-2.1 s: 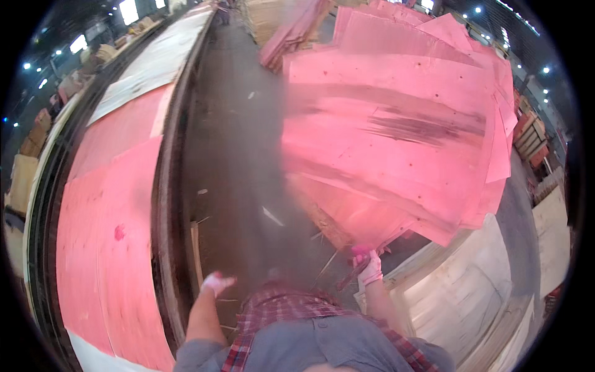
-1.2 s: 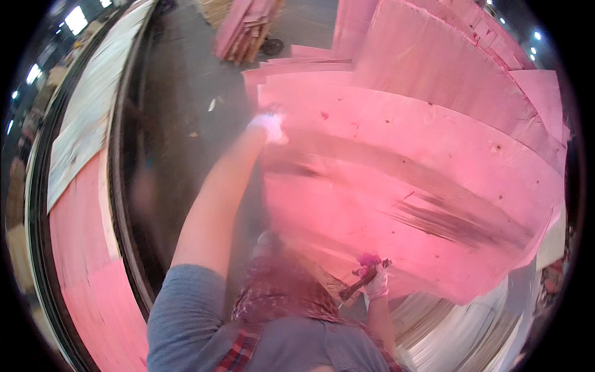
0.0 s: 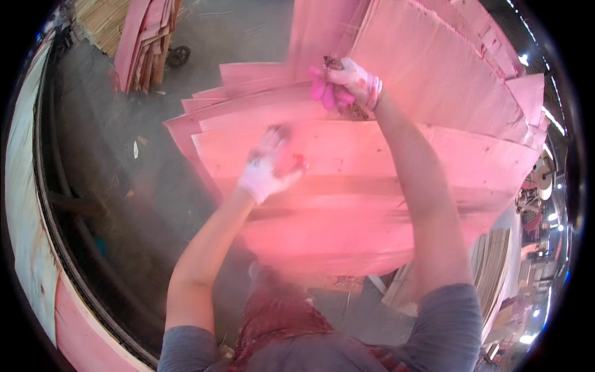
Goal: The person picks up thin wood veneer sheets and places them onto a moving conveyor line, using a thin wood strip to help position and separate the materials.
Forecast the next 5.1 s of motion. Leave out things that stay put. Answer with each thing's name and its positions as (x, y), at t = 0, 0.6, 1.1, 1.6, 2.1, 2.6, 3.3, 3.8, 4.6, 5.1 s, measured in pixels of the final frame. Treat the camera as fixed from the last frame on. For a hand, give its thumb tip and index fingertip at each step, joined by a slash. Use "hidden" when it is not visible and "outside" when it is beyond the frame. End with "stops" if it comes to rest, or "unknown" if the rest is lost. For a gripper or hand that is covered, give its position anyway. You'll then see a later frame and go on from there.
pink veneer sheet with dark streaks: (358, 191) (400, 200) (387, 267) outside hidden hidden outside outside outside outside
dark flat strip-shaped hand tool: (338, 74) (351, 275) (394, 278) outside hidden hidden outside outside outside outside
left hand: (300, 163)/(292, 129) (312, 170)/(312, 162) (332, 333)/(339, 318) unknown
right hand: (317, 71)/(322, 91) (338, 291)/(330, 276) (395, 255)/(389, 256) (494, 309)/(486, 317) unknown

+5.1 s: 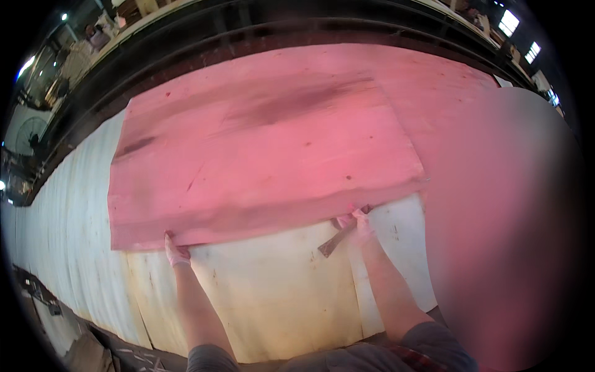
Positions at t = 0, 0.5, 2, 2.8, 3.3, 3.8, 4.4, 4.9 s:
pink veneer sheet with dark streaks: (265, 153) (261, 160) (267, 148) (253, 140) (216, 133) stops
dark flat strip-shaped hand tool: (341, 233) (345, 231) (382, 223) (382, 222) (378, 276) (349, 308) outside (175, 368)
left hand: (166, 233)/(169, 229) (158, 231)/(165, 228) (252, 246)/(259, 262) (256, 246)/(274, 262) (277, 265)/(287, 270) outside outside outside
right hand: (354, 205)/(352, 200) (351, 200)/(345, 200) (393, 192)/(385, 193) (385, 188)/(381, 191) (361, 256)/(357, 261) (336, 308)/(338, 312) outside (167, 368)/(172, 366)

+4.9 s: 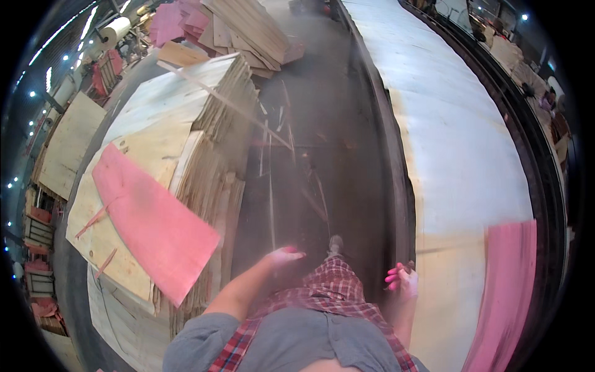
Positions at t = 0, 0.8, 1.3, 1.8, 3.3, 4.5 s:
tan veneer sheet: (251, 26) (251, 26) (251, 26) (251, 26) (245, 7) (241, 1)
dark flat strip-shaped hand tool: (400, 277) (285, 5) outside outside (287, 11) hidden
left hand: (301, 255)/(299, 255) (287, 148)/(284, 153) (288, 77)/(283, 86) (280, 77)/(279, 84) (218, 7)/(213, 5) (241, 1)/(233, 2)
right hand: (401, 265)/(396, 269) outside outside outside (281, 11)/(282, 14) (241, 18)/(239, 19)

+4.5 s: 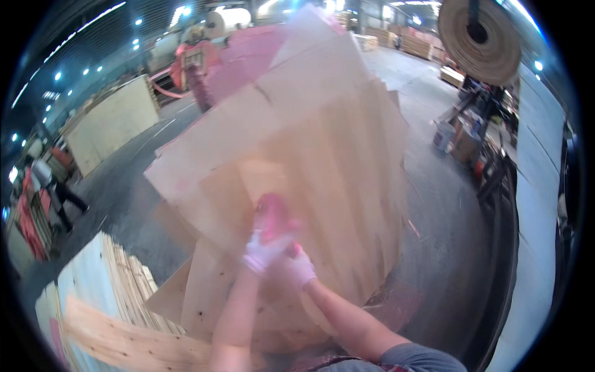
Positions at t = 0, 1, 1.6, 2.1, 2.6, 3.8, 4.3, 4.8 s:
tan veneer sheet: (311, 200) (424, 261) (444, 270) (468, 283) (507, 336) hidden hidden hidden
dark flat strip-shaped hand tool: hidden hidden (442, 299) (454, 358) hidden hidden hidden hidden
left hand: (298, 226)/(273, 198) (365, 244)/(352, 227) (453, 268)/(443, 243) (419, 362)/(426, 334) (416, 364)/(418, 362) unknown
right hand: (283, 254)/(284, 244) (368, 281)/(367, 275) (443, 289)/(446, 281) (457, 349)/(460, 348) (433, 362)/(454, 357) unknown

